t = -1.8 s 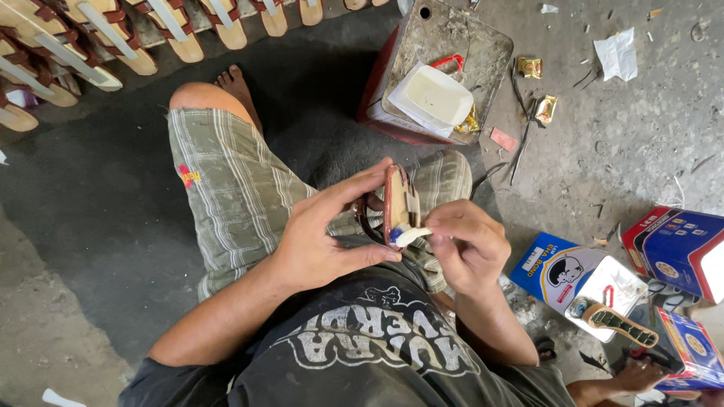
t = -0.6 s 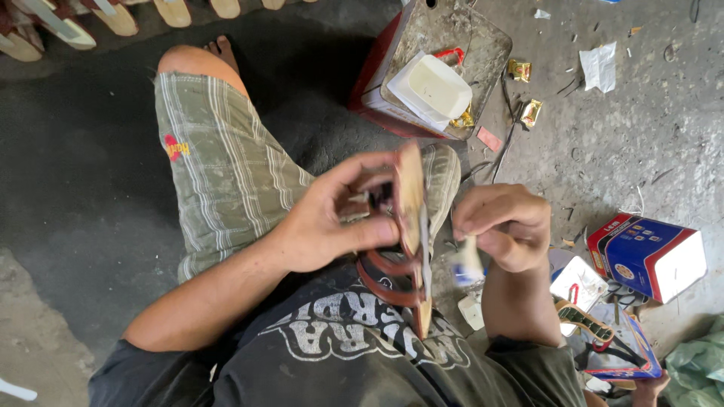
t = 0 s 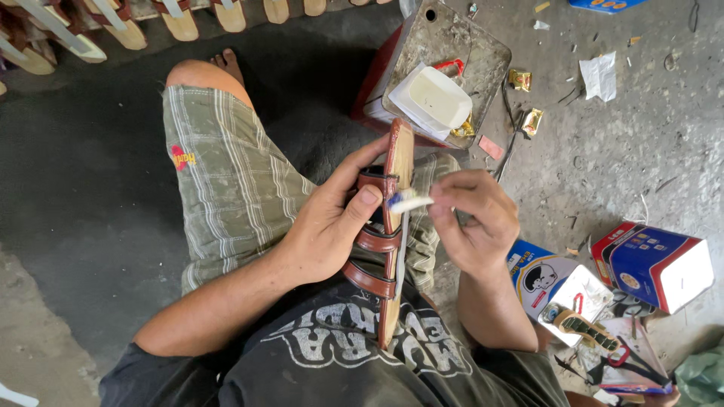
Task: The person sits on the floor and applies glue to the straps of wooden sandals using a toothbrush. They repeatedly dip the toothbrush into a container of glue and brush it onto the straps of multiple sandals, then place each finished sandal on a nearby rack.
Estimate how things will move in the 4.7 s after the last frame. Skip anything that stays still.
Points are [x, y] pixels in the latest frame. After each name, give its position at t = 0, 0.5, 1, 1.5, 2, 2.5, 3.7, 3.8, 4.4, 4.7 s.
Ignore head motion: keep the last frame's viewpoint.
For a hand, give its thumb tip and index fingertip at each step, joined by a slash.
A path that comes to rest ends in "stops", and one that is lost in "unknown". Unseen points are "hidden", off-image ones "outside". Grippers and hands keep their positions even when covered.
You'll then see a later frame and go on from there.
wooden sandal with brown straps: [391, 232] [392, 238] [368, 236] [369, 222] [361, 193] [392, 232] [389, 225] [388, 222] [390, 218] [394, 217]
white and blue toothbrush: [425, 201] [433, 206] [423, 153] [471, 109] [476, 141] [422, 203] [426, 222] [429, 227] [433, 217] [433, 216]
left hand: [377, 191]/[386, 140] [381, 205]/[391, 153] [330, 178]/[360, 149] [358, 198]/[358, 145] [347, 173]/[337, 120] [385, 224]/[376, 144] [386, 217]/[369, 133] [384, 216]/[366, 132] [387, 221]/[367, 136] [388, 225]/[369, 141]
right hand: [432, 197]/[439, 194] [447, 201]/[452, 194] [431, 171]/[431, 162] [466, 110]/[467, 105] [471, 144]/[474, 141] [435, 205]/[436, 195] [437, 215]/[442, 210] [437, 217]/[443, 212] [445, 215]/[447, 210] [444, 212]/[449, 209]

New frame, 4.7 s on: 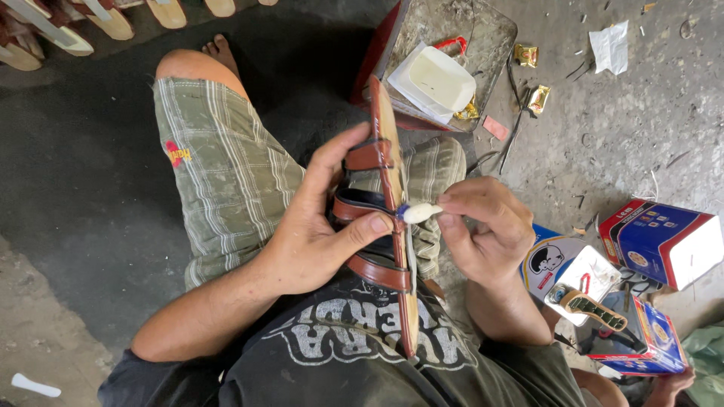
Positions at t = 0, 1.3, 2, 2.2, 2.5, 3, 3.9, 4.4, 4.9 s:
wooden sandal with brown straps: [391, 213] [355, 114] [386, 136] [385, 136] [363, 129] [380, 140] [357, 128] [403, 137] [362, 133]
white and blue toothbrush: [433, 209] [429, 197] [429, 202] [420, 196] [407, 220] [420, 215] [408, 241] [480, 210] [473, 105]
left hand: [385, 221]/[364, 131] [349, 189]/[359, 176] [368, 218]/[378, 213] [367, 217]/[379, 212] [355, 202]/[370, 198] [367, 211]/[378, 203] [345, 182]/[364, 182] [401, 217]/[387, 190] [376, 168]/[341, 117]
right hand: [444, 205]/[449, 202] [421, 208]/[425, 178] [434, 203]/[439, 196] [428, 198]/[432, 191] [417, 213]/[421, 209] [433, 210]/[435, 205] [415, 236]/[424, 225] [442, 174]/[462, 173] [468, 100]/[472, 87]

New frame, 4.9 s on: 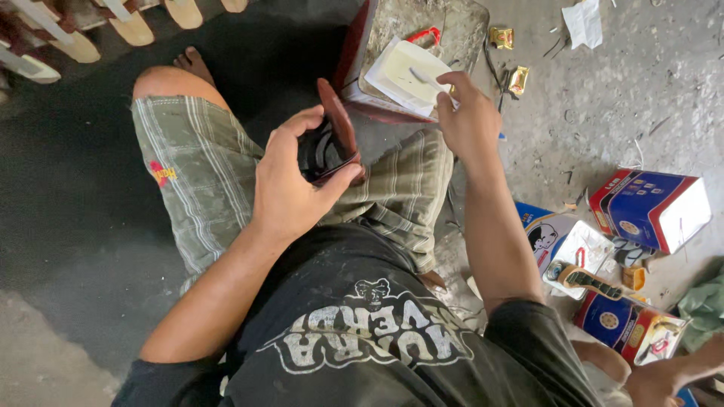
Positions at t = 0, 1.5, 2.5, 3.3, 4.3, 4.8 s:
wooden sandal with brown straps: [336, 136] [351, 140] [376, 198] [376, 219] [369, 205] [362, 202]
white and blue toothbrush: [448, 97] [381, 213] [406, 195] [419, 184] [412, 215] [425, 190]
left hand: [353, 170]/[313, 121] [350, 201]/[343, 191] [371, 236]/[361, 166] [370, 243]/[363, 132] [361, 209]/[340, 113] [314, 183]/[345, 117]
right hand: [443, 93]/[446, 80] [390, 216]/[390, 210] [416, 196]/[421, 191] [428, 180]/[434, 177] [422, 208]/[425, 204] [439, 193]/[436, 187]

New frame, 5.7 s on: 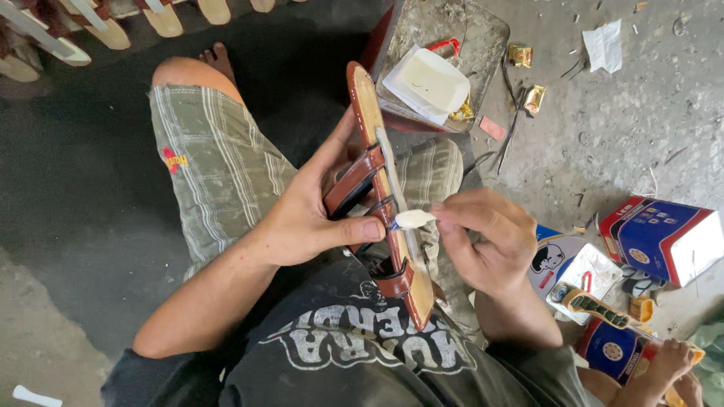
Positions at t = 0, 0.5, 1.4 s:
white and blue toothbrush: [427, 217] [427, 242] [422, 246]
right hand: [443, 214]/[444, 208] [445, 235]/[445, 230] [438, 237]/[437, 229]

